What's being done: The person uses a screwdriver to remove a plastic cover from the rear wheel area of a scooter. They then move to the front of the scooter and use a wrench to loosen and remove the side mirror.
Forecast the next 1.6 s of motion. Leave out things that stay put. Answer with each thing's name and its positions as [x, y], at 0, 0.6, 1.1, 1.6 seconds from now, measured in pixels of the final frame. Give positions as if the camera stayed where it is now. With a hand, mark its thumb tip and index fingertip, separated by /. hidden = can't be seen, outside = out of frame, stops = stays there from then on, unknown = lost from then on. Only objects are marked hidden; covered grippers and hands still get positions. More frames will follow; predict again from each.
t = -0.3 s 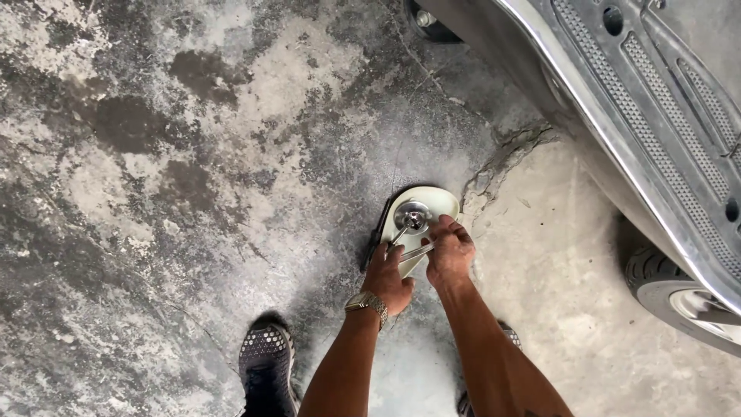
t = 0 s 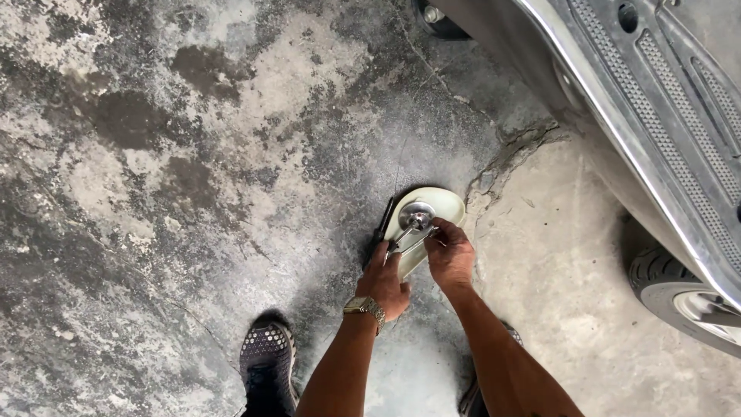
left hand: [408, 283]/[401, 255] [405, 293]/[396, 264] [348, 297]/[346, 274] [244, 372]/[242, 342]
right hand: [429, 241]/[433, 222] [425, 242]/[433, 227] [367, 255]/[372, 240] [456, 347]/[462, 326]

